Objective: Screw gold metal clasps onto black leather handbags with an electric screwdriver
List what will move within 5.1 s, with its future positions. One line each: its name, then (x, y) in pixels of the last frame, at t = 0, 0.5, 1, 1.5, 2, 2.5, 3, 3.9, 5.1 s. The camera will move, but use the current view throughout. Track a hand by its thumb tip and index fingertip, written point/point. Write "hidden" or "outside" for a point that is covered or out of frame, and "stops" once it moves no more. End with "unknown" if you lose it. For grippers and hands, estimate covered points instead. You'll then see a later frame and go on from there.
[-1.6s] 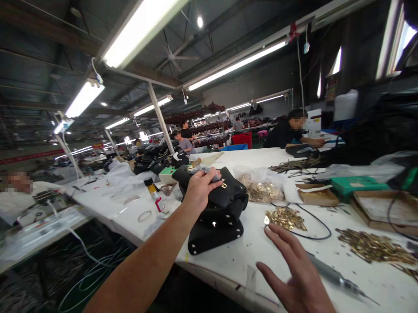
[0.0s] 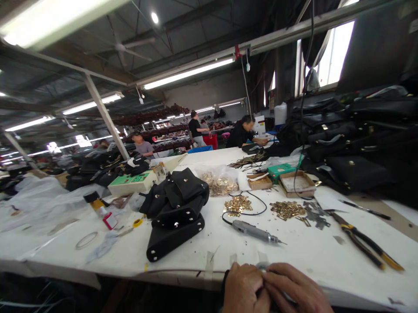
black leather handbag: (251, 303) (259, 298) (264, 293) (272, 310) (259, 288) (253, 290) (259, 296) (258, 300) (258, 303)
gold metal clasp: hidden hidden hidden hidden (247, 206) (246, 212) (251, 251) stops
left hand: (264, 293)/(266, 296) (259, 273)/(265, 281) (258, 265)/(263, 271) (255, 286)/(251, 299) (248, 263)/(252, 264) (247, 258)/(250, 258) (248, 256)/(250, 256) (248, 254)/(251, 257) (251, 263)/(253, 258)
right hand: (270, 291)/(261, 277) (266, 274)/(261, 274) (279, 258)/(281, 264) (329, 293)/(330, 291) (247, 208)/(246, 206) (247, 212)/(248, 214) (253, 248)/(251, 253) (252, 251)/(247, 253) (253, 252)/(250, 251)

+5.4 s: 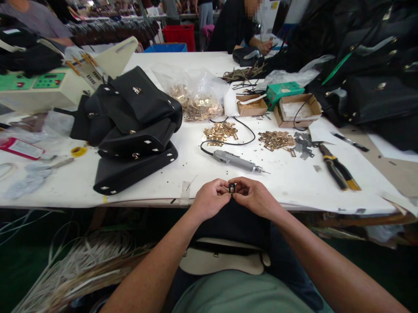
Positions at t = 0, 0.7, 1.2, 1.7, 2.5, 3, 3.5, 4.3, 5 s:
black leather handbag: (233, 224) (233, 225) (233, 226) (233, 228) (237, 229) (238, 226) (237, 225) (238, 229) (240, 205)
left hand: (229, 196)/(232, 189) (228, 197)/(232, 190) (229, 195)/(230, 187) (228, 196)/(227, 189) (235, 205)/(235, 203) (233, 209)/(238, 202) (234, 211)/(239, 201) (234, 215)/(238, 200) unknown
right hand: (236, 197)/(227, 186) (236, 197)/(227, 187) (236, 197)/(228, 186) (234, 187)/(230, 187) (237, 189)/(233, 191) (236, 188)/(233, 190) (236, 188)/(234, 190) (239, 196)/(233, 189) (244, 208)/(240, 201)

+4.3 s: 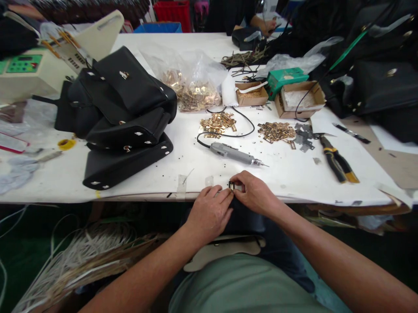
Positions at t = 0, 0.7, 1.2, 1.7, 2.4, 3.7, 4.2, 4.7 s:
black leather handbag: (235, 221) (238, 198) (240, 215) (244, 215) (243, 218) (242, 217) (243, 223) (241, 223)
gold clasp backing plate: hidden hidden hidden hidden hidden (285, 137) (245, 173) (230, 178)
right hand: (237, 188)/(231, 182) (242, 201)/(237, 194) (261, 240)/(253, 218) (267, 222)/(266, 220) (292, 143)/(292, 142) (286, 140)/(282, 136) (246, 174)/(241, 171) (230, 180)/(228, 169)

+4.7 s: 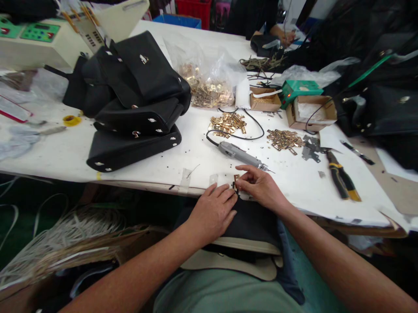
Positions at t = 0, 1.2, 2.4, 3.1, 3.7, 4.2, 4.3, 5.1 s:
gray electric screwdriver: (241, 156) (241, 156) (241, 156) (241, 156) (240, 153) (293, 123) (327, 114) (318, 126)
gold clasp backing plate: (236, 180) (236, 189) (235, 185) stops
left hand: (237, 213)/(240, 198) (236, 211)/(241, 198) (237, 211)/(240, 194) (237, 210)/(241, 193) (235, 210)/(241, 194) (231, 208)/(242, 194) (229, 207)/(240, 194) (232, 206)/(242, 193)
right hand: (237, 181)/(234, 171) (236, 183)/(235, 185) (239, 182)/(236, 183) (239, 182)/(237, 184) (243, 165)/(245, 155) (296, 129)/(285, 132) (328, 118)/(314, 122) (303, 121)/(301, 130)

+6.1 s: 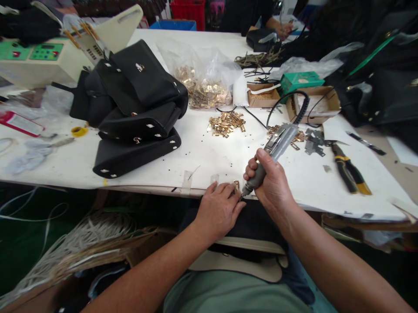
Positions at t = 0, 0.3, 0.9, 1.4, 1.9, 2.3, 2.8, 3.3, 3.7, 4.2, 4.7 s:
black leather handbag: (244, 228) (244, 229) (245, 228) (244, 228) (245, 226) (245, 226) (243, 228) (243, 227) (245, 230) (249, 221) (249, 219)
gray electric screwdriver: (270, 156) (270, 157) (270, 156) (269, 157) (273, 145) (262, 147) (253, 151) (246, 153) (255, 145) (352, 128) (330, 126)
right hand: (258, 150)/(260, 160) (257, 150)/(259, 161) (257, 150)/(259, 161) (256, 150)/(258, 161) (255, 141)/(256, 153) (241, 151)/(244, 161) (227, 159)/(235, 166) (222, 163)/(231, 168) (238, 151)/(239, 160) (327, 124)/(327, 135) (312, 122)/(312, 130)

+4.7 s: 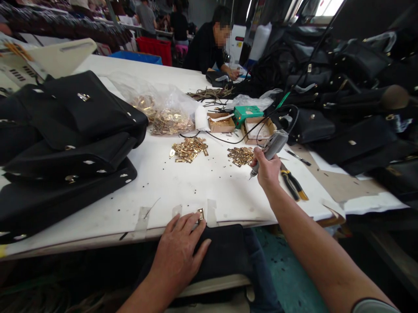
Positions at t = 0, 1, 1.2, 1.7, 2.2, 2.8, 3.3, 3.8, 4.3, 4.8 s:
black leather handbag: (214, 256) (210, 268) stops
gray electric screwdriver: (269, 151) (227, 187) (225, 187) (225, 188) (225, 188) (225, 189) (225, 189) (228, 188) (221, 184) (219, 190)
left hand: (206, 238)/(208, 223) (209, 239)/(208, 226) (207, 238)/(208, 226) (208, 239)/(209, 226) (206, 237)/(209, 225) (208, 238)/(209, 226) (207, 236)/(208, 226) (211, 241)/(208, 226) (210, 248)/(208, 229) (209, 248)/(208, 228)
right hand: (256, 149)/(259, 155) (215, 183)/(218, 192) (214, 183)/(217, 194) (214, 183)/(216, 195) (213, 184)/(216, 195) (213, 185)/(216, 197) (214, 186)/(217, 197) (216, 184)/(219, 195) (204, 184)/(209, 194) (197, 198)/(203, 205)

